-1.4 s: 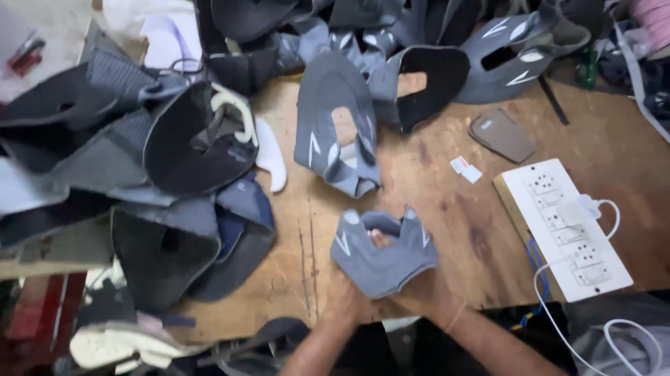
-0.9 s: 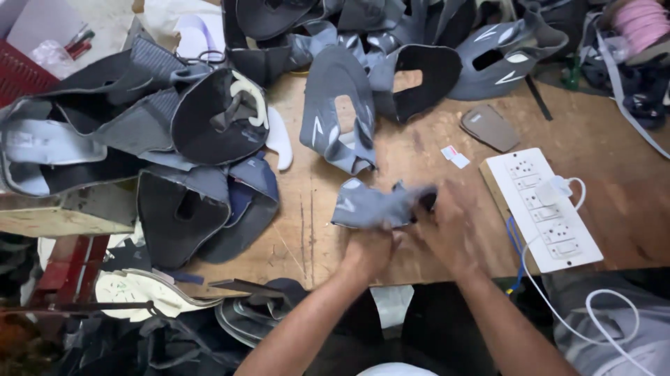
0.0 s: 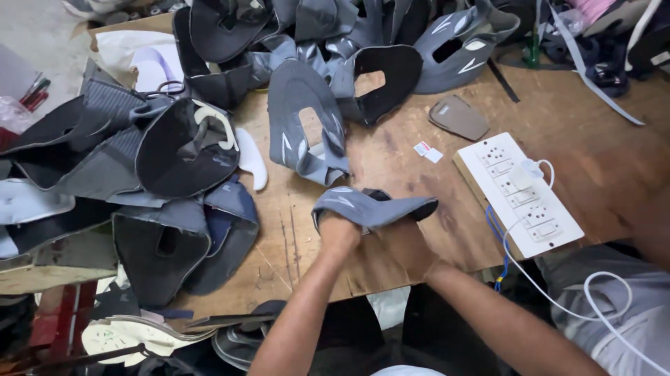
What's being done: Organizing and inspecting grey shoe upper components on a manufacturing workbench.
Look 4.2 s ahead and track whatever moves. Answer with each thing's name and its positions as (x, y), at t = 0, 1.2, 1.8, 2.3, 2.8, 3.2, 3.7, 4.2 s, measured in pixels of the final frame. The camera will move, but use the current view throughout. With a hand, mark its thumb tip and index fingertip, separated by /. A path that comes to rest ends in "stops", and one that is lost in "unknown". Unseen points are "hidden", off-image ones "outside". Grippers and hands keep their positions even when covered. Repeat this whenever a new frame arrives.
grey shoe upper: (372, 209) (372, 198) (379, 191) (387, 194) (382, 203) (377, 204) (368, 199) (372, 199)
left hand: (357, 212)/(355, 204) (359, 213)/(359, 202) (376, 235)/(375, 237) (377, 239)/(376, 235) (360, 234)/(358, 221) (357, 225)/(355, 220) (353, 213)/(350, 206) (347, 232)/(351, 225)
right hand: (376, 228)/(367, 215) (386, 223)/(382, 207) (382, 203)/(374, 197) (382, 207)/(376, 202) (379, 232)/(372, 214) (373, 231)/(368, 210) (363, 220)/(362, 208) (378, 226)/(368, 215)

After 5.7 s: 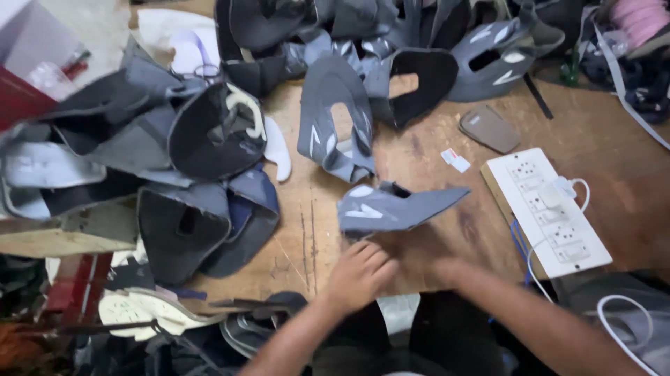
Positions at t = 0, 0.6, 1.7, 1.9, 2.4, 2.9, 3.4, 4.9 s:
grey shoe upper: (396, 209) (396, 214) (378, 212) (373, 213) (379, 218) (380, 223) (372, 215) (361, 215)
left hand: (389, 283)/(388, 274) (363, 234)/(364, 232) (388, 217)/(389, 206) (382, 218)/(384, 205) (389, 226)/(390, 204) (388, 226)/(389, 210) (390, 214)/(391, 201) (378, 209)/(385, 196)
right hand: (382, 249)/(378, 220) (378, 248)/(386, 223) (402, 225)/(408, 217) (399, 219)/(402, 201) (407, 223)/(403, 211) (411, 232)/(408, 216) (399, 258)/(395, 225) (397, 236)/(392, 222)

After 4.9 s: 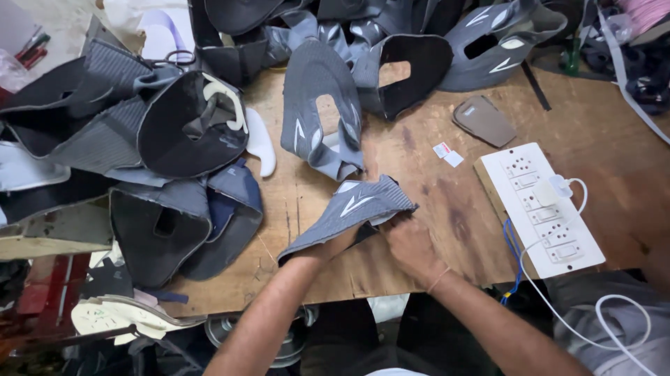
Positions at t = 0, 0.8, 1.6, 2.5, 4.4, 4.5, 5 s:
grey shoe upper: (351, 214) (343, 205) (370, 205) (409, 247) hidden hidden hidden
grey shoe upper: (402, 74) (402, 74) (402, 74) (402, 74) (419, 178) (419, 185) (443, 224)
left hand: (369, 209)/(376, 195) (378, 249)/(363, 212) (333, 221)/(324, 227) (433, 298)/(430, 275) (375, 275)/(362, 248) (370, 242)/(357, 221) (392, 260)/(394, 208)
right hand: (389, 235)/(383, 220) (379, 230)/(372, 213) (369, 256)/(372, 218) (382, 271)/(386, 238) (447, 206)/(437, 190) (445, 225)/(431, 210) (452, 259)/(445, 243)

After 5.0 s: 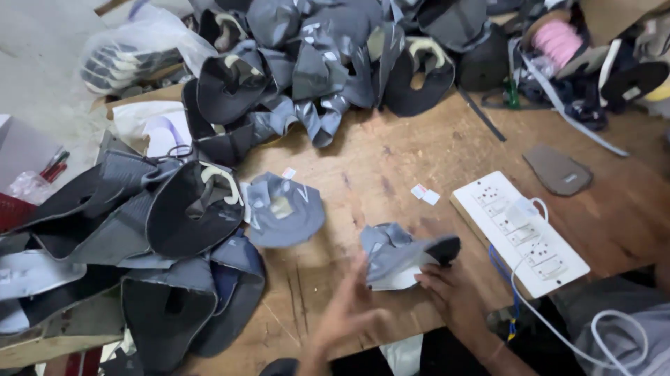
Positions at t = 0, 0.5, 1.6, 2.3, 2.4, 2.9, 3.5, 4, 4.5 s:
grey shoe upper: (406, 257) (424, 299) (424, 308) (387, 264) (387, 260) (356, 236) (374, 241) (372, 247) (376, 241)
left hand: (371, 299)/(364, 250) (384, 324)/(376, 285) (379, 253)/(384, 247) (465, 319)/(460, 297) (475, 339)/(469, 321) (374, 259)/(372, 256) (383, 258)/(383, 255) (390, 273)/(383, 267) (396, 261)/(382, 257)
right hand: (428, 289)/(419, 275) (403, 307)/(399, 278) (431, 318)/(425, 298) (382, 294)/(378, 272) (378, 291)/(375, 271) (375, 291)/(377, 274) (384, 292)/(386, 274) (382, 296)/(389, 276) (371, 290)/(372, 266)

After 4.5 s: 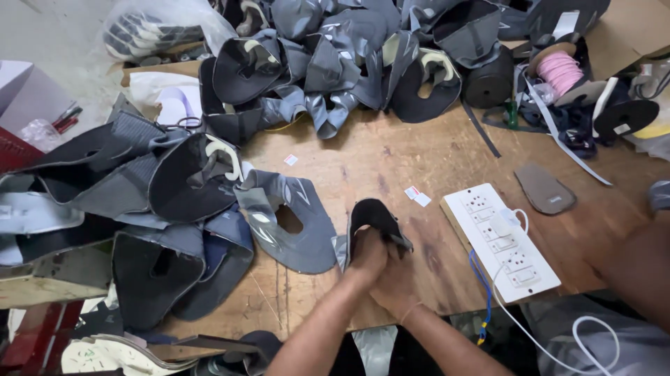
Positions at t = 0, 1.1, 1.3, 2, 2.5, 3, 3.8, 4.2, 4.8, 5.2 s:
grey shoe upper: (373, 228) (363, 217) (368, 226) (372, 234) (370, 226) (371, 267) (377, 271) (390, 228) (400, 233) (393, 222)
left hand: (388, 250)/(375, 246) (368, 231)/(365, 232) (372, 241)/(372, 239) (374, 239)/(377, 242) (372, 256)/(373, 245) (390, 306)/(389, 259) (386, 293)/(388, 255) (397, 260)/(384, 229) (391, 255)/(382, 252) (374, 222)/(371, 224)
right hand: (363, 272)/(366, 250) (368, 268)/(372, 252) (364, 288)/(372, 259) (380, 264)/(380, 252) (380, 236)/(387, 231) (405, 285)/(406, 273) (395, 288)/(391, 251) (411, 233)/(412, 229) (410, 249)/(406, 237) (387, 261)/(379, 245)

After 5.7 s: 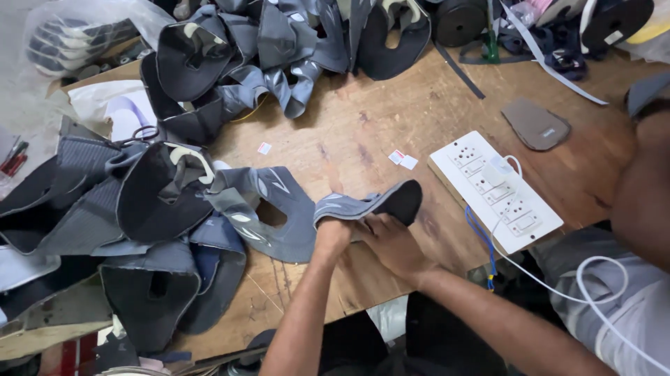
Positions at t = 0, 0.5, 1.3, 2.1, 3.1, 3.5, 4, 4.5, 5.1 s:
grey shoe upper: (371, 205) (373, 210) (388, 203) (383, 207) (341, 224) (346, 221) (337, 215) (334, 214) (344, 214)
left hand: (352, 211)/(353, 206) (361, 219)/(362, 216) (375, 249)/(374, 248) (375, 262)/(373, 247) (350, 230)/(350, 212) (354, 224)/(350, 211) (352, 218)/(348, 209) (349, 220)/(350, 210) (356, 224)/(358, 216)
right hand: (374, 244)/(360, 226) (376, 243)/(369, 231) (390, 207)/(387, 206) (373, 241)/(367, 218) (370, 230)/(366, 217) (380, 228)/(374, 215) (379, 225)/(370, 204) (368, 218)/(374, 209) (375, 223)/(371, 215)

